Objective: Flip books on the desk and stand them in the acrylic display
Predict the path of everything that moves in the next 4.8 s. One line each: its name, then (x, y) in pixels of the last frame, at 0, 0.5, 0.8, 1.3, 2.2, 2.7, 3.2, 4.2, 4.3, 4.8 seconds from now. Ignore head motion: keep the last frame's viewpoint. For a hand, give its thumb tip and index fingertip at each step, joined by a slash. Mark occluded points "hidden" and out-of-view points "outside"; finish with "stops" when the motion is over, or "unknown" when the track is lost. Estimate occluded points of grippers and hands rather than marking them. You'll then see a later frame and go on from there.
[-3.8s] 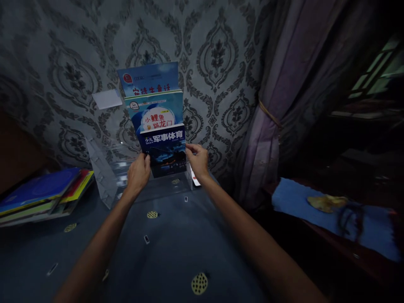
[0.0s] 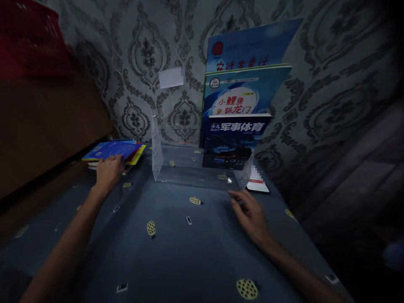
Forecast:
royal blue book with QR code and circle of text: (114, 151) (135, 198) (175, 212) (197, 224) (192, 221) (193, 221) (196, 221) (192, 221) stops
left hand: (122, 162)/(122, 159) (136, 214)/(141, 213) (181, 236)/(186, 229) (206, 224)/(205, 220) (179, 203)/(177, 202) (193, 220)/(204, 213) (179, 222)/(195, 230) (155, 236)/(173, 222) (156, 237)/(172, 222) (155, 260)/(177, 240)
right hand: (232, 199)/(226, 195) (227, 204)/(218, 200) (224, 206)/(214, 203) (212, 217)/(200, 208) (212, 217)/(207, 206) (216, 215)/(211, 206) (216, 217)/(211, 206) (214, 293)/(206, 249) (224, 297)/(215, 253) (227, 295)/(218, 255)

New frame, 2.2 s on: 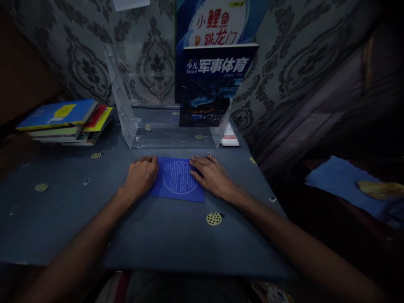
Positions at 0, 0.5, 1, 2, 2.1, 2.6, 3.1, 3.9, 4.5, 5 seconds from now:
royal blue book with QR code and circle of text: (170, 178) (171, 178) (174, 177) (169, 177) (169, 178) (168, 179) (168, 176) (176, 206) stops
left hand: (157, 165)/(155, 165) (171, 177)/(182, 170) (157, 181)/(173, 185) (135, 197)/(152, 182) (136, 198)/(151, 182) (137, 215)/(157, 196) (130, 211)/(147, 193) (148, 190)/(162, 178) (149, 190)/(163, 177) (154, 192)/(163, 177)
right hand: (189, 172)/(185, 163) (193, 170)/(189, 163) (193, 171)/(189, 163) (189, 227)/(183, 197) (197, 227)/(191, 199) (200, 225)/(193, 200) (183, 190)/(182, 174) (197, 242)/(191, 223) (167, 193)/(163, 176) (185, 216)/(183, 186)

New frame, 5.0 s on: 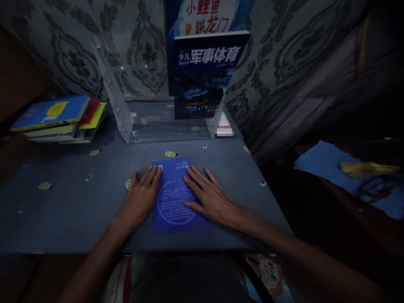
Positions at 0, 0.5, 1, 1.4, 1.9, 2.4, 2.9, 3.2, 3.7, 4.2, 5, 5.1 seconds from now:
royal blue book with QR code and circle of text: (176, 194) (176, 195) (179, 197) (177, 191) (181, 180) (187, 135) (200, 69) (199, 81) (199, 84) (200, 82) (200, 81) (202, 80)
left hand: (154, 183)/(162, 169) (156, 182)/(158, 167) (152, 155)/(147, 149) (163, 173)/(162, 171) (168, 175)/(167, 173) (174, 137)/(171, 137) (178, 70)/(179, 61) (177, 80)/(179, 75) (175, 87)/(177, 80) (180, 88)/(172, 85) (181, 83)/(168, 53) (183, 80)/(171, 28)
right hand: (184, 203)/(181, 176) (191, 230)/(183, 199) (195, 235)/(184, 200) (192, 229)/(182, 198) (199, 178)/(193, 173) (213, 139)/(209, 145) (230, 75)/(223, 83) (229, 79)/(222, 88) (224, 88)/(220, 89) (226, 89)/(230, 75) (233, 70)/(240, 40) (233, 62)/(238, 24)

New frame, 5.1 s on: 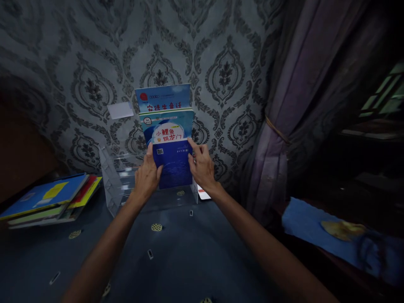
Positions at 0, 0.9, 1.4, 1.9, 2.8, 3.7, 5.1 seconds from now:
light blue book with yellow heart: (48, 195) (48, 195) (48, 195) (48, 195) (42, 197) (34, 238) (166, 276)
left hand: (160, 164)/(149, 142) (159, 169)/(156, 139) (160, 172)/(157, 144) (158, 174)/(156, 147) (72, 204)/(58, 194) (36, 270)/(44, 253) (152, 260)/(154, 242)
right hand: (191, 154)/(188, 138) (187, 163)/(195, 140) (189, 170)/(196, 148) (188, 173)/(195, 151) (172, 221)/(164, 203) (152, 240)/(146, 223) (166, 246)/(156, 236)

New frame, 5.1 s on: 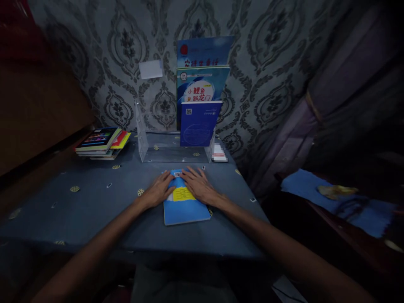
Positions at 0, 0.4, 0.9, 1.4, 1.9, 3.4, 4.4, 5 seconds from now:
light blue book with yellow heart: (184, 196) (185, 196) (183, 197) (185, 198) (184, 197) (187, 188) (183, 184) (184, 155)
left hand: (175, 187)/(175, 179) (175, 182)/(176, 175) (176, 181)/(177, 176) (175, 181)/(176, 175) (174, 180)/(176, 175) (182, 199)/(183, 188) (184, 214)/(189, 206) (180, 146)/(174, 149)
right hand: (185, 183)/(177, 176) (182, 180)/(181, 170) (188, 175)/(186, 170) (187, 176)/(185, 172) (187, 174)/(185, 169) (204, 219)/(197, 207) (200, 195)/(191, 190) (193, 181)/(198, 190)

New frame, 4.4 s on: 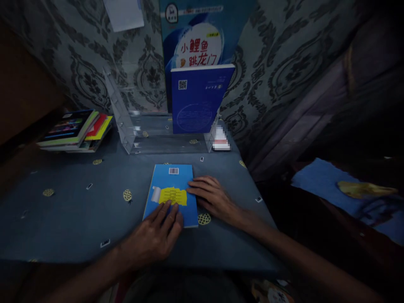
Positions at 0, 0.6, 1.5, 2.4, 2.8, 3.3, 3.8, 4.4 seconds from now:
light blue book with yellow heart: (172, 195) (168, 173) (177, 197) (178, 198) (178, 197) (177, 196) (179, 197) (178, 200)
left hand: (174, 229)/(181, 215) (163, 147)/(159, 147) (167, 166)/(171, 166) (159, 179)/(162, 175) (159, 180)/(163, 175) (159, 179)/(163, 173) (164, 183)/(168, 175) (170, 181)/(176, 173)
right hand: (195, 196)/(185, 191) (186, 188)/(192, 196) (196, 190)/(203, 202) (183, 177)/(178, 168) (185, 177)/(181, 167) (190, 173)/(182, 163) (192, 173)/(182, 164) (198, 167)/(188, 160)

